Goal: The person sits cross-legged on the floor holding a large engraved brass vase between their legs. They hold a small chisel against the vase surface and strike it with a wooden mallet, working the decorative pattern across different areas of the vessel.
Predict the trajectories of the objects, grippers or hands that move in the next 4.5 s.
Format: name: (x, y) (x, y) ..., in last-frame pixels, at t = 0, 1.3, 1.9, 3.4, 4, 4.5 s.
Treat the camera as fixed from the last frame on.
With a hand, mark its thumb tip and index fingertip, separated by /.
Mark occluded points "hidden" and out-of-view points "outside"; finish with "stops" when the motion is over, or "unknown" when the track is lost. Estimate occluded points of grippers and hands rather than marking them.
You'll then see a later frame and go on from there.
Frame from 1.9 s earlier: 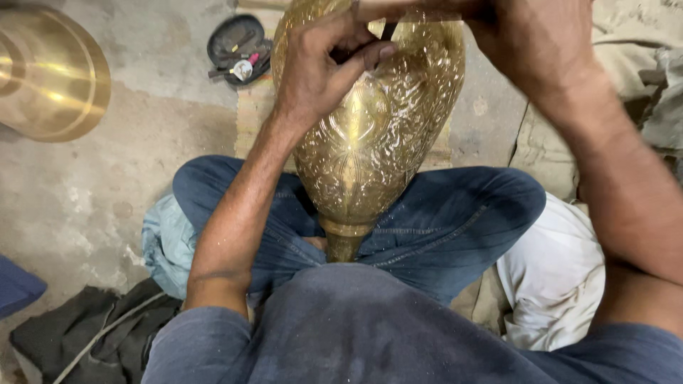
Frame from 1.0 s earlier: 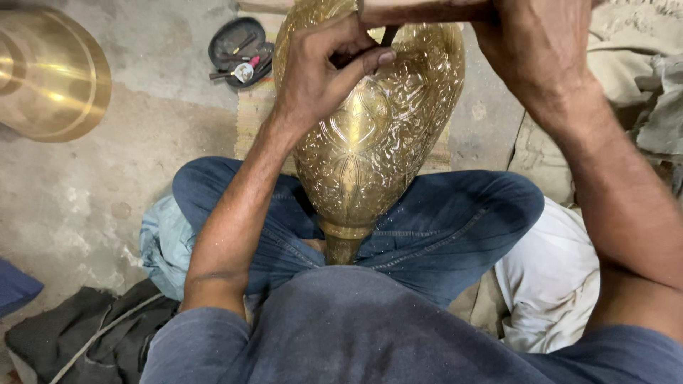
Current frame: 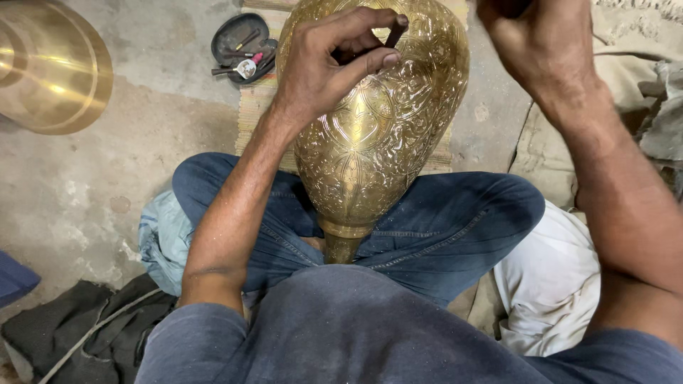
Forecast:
small dark metal chisel: (394, 35) (384, 40) (379, 45) (388, 74) (394, 79) (390, 84)
wooden mallet stick: hidden hidden (479, 59) (442, 124) (486, 106) (471, 107)
left hand: (393, 58)/(393, 22) (380, 59)/(382, 26) (380, 62)/(382, 25) (383, 93)/(384, 74) (385, 97)/(396, 70) (384, 97)/(393, 68)

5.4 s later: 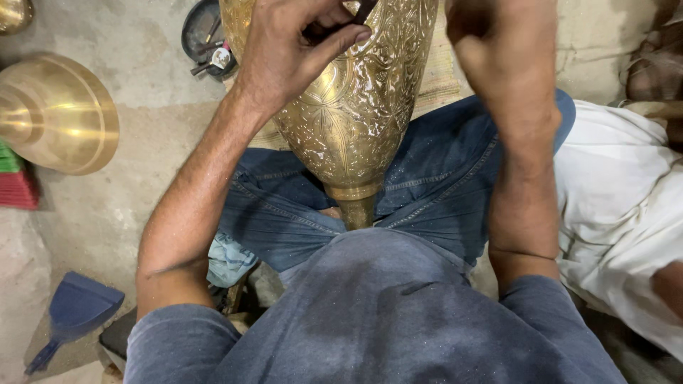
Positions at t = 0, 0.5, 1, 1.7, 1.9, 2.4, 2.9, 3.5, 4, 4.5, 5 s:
wooden mallet stick: (470, 18) (448, 13) (457, 11) (459, 8) (457, 7) (463, 5) (476, 3) (462, 1) outside stops
right hand: (478, 26)/outside (478, 26)/(474, 9) (487, 19)/(490, 2) (488, 26)/outside (485, 21)/(475, 5) (470, 10)/outside (486, 15)/outside (477, 7)/outside (475, 13)/outside (472, 2)/outside (470, 10)/outside

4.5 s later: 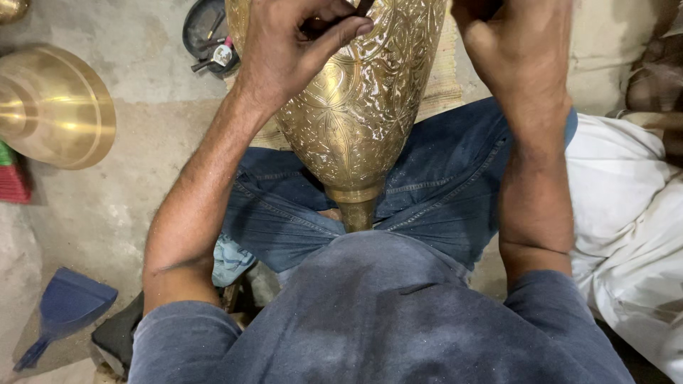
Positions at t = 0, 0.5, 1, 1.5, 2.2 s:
wooden mallet stick: (480, 7) (478, 6) (465, 8) (473, 8) (484, 8)

